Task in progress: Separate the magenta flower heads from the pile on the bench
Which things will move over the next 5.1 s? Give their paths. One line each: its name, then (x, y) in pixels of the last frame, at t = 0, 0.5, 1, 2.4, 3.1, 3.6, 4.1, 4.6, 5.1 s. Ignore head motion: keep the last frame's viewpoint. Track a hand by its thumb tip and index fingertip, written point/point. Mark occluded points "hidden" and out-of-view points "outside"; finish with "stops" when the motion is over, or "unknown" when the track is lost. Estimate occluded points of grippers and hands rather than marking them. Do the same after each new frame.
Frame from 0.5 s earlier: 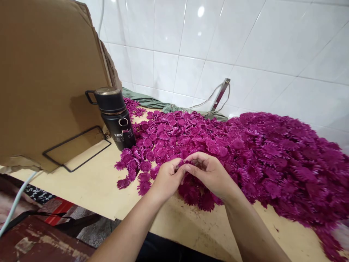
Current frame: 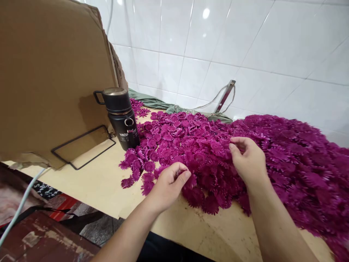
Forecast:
stack of magenta flower heads: (188, 177) (188, 172) (187, 168) hidden hidden hidden hidden hidden hidden
stack of magenta flower heads: hidden hidden hidden (179, 136) (200, 153) (204, 159) (213, 172) (213, 162) (214, 165)
left hand: (191, 173)/(189, 182) (194, 164)/(182, 179) (188, 169)/(192, 163) (173, 145)/(180, 144) (197, 155)/(199, 153) (204, 162)/(207, 157) (184, 135)/(188, 137) (206, 158)/(212, 160) (200, 145)/(201, 151)
right hand: (228, 144)/(227, 142) (188, 173)/(189, 175) (208, 155)/(210, 157) (231, 157)/(224, 155) (200, 155)/(198, 149) (209, 151)/(208, 161) (211, 166)/(210, 172) (212, 163)/(209, 165) (210, 164)/(211, 171)

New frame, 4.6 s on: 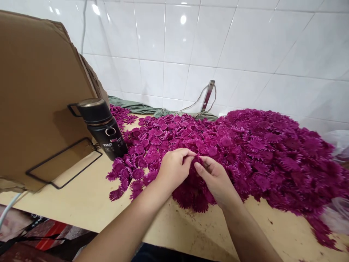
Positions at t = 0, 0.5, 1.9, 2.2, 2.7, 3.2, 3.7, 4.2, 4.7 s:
stack of magenta flower heads: (197, 160) (197, 164) (193, 170) (198, 166) (193, 162) (194, 163) (207, 171) (200, 162) (207, 182)
left hand: (191, 157)/(198, 159) (185, 146)/(186, 151) (174, 140)/(176, 143) (169, 148)/(175, 140) (188, 164)/(196, 159) (188, 154)/(191, 155) (176, 145)/(180, 138) (195, 161)/(199, 163) (175, 131)/(176, 131)
right hand: (195, 161)/(194, 163) (194, 163)/(196, 170) (189, 171)/(191, 172) (195, 164)/(194, 166) (191, 163)/(191, 162) (192, 164)/(195, 162) (204, 171)/(202, 166) (198, 162)/(199, 170) (205, 180)/(201, 180)

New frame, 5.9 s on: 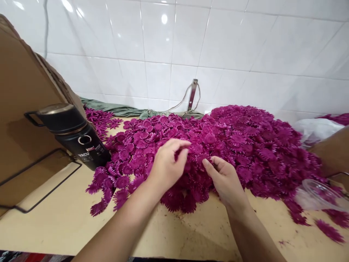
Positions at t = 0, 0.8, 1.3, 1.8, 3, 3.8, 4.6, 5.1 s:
stack of magenta flower heads: (207, 163) (235, 179) (226, 181) (220, 186) (213, 192) hidden hidden hidden
stack of magenta flower heads: hidden hidden hidden hidden hidden hidden (217, 176) (208, 179)
left hand: (185, 153)/(192, 146) (195, 153)/(198, 144) (232, 188)/(228, 181) (219, 184)/(221, 184) (222, 186)/(214, 188) (212, 162)/(211, 161) (226, 177)/(217, 180) (220, 174)/(205, 185)
right hand: (202, 159)/(206, 170) (233, 176)/(231, 173) (231, 171)/(233, 190) (229, 189)/(220, 178) (230, 157)/(227, 157) (237, 158)/(229, 159) (220, 165)/(218, 171) (222, 159)/(222, 148)

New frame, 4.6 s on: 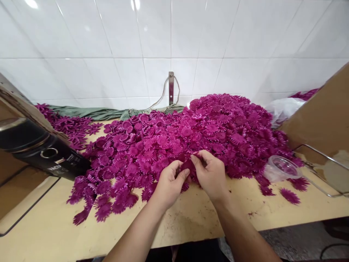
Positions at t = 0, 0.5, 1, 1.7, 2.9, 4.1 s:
stack of magenta flower heads: (188, 167) (179, 172) (184, 175) (180, 173) (181, 176) (180, 176)
left hand: (194, 168)/(188, 171) (187, 165)/(178, 177) (191, 173)/(184, 184) (184, 165)/(177, 179) (187, 169)/(178, 181) (187, 173)/(179, 185)
right hand: (191, 156)/(190, 162) (193, 151)/(194, 140) (197, 150)/(197, 155) (180, 175)/(179, 172) (185, 163)/(187, 168) (194, 152)/(194, 156)

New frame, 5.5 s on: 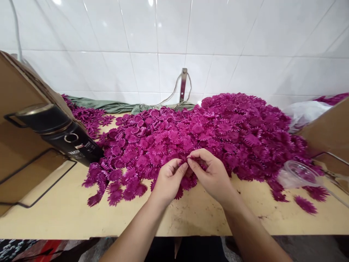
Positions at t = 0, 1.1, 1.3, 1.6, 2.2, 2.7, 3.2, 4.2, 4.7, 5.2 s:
stack of magenta flower heads: (187, 164) (188, 163) (188, 164) (188, 165) (195, 167) (192, 175) (203, 176) (201, 186) (195, 169) (193, 179)
left hand: (193, 164)/(188, 170) (185, 165)/(189, 163) (188, 163)/(188, 162) (187, 163)/(189, 168) (191, 167)/(191, 166) (191, 165)/(192, 170) (165, 140)/(163, 133) (153, 140)/(153, 140) (193, 172)/(196, 171) (167, 150)/(169, 154)
right hand: (190, 160)/(189, 162) (192, 157)/(197, 168) (191, 159)/(200, 171) (190, 161)/(200, 173) (194, 168)/(198, 179) (188, 178)/(192, 185) (198, 181)/(197, 183) (196, 185)/(201, 191) (195, 166)/(202, 177) (188, 183)/(194, 191)

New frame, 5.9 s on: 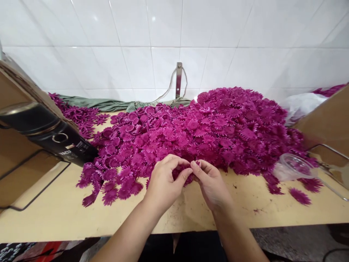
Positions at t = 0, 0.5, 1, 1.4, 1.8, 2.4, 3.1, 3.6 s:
stack of magenta flower heads: (191, 167) (187, 169) (186, 167) (201, 153) hidden hidden hidden hidden
magenta flower head: hidden hidden hidden hidden (176, 158) (173, 151) hidden hidden
left hand: (190, 169)/(191, 170) (169, 151)/(168, 154) (173, 158)/(172, 159) (167, 154)/(165, 154) (174, 162)/(172, 152) (171, 154)/(174, 149) (151, 150)/(158, 146) (134, 124)/(138, 124)
right hand: (192, 163)/(197, 173) (187, 171)/(188, 178) (187, 167)/(188, 177) (200, 156)/(204, 156) (193, 146)/(196, 145) (171, 155)/(173, 156) (197, 148)/(199, 142) (205, 157)/(204, 154)

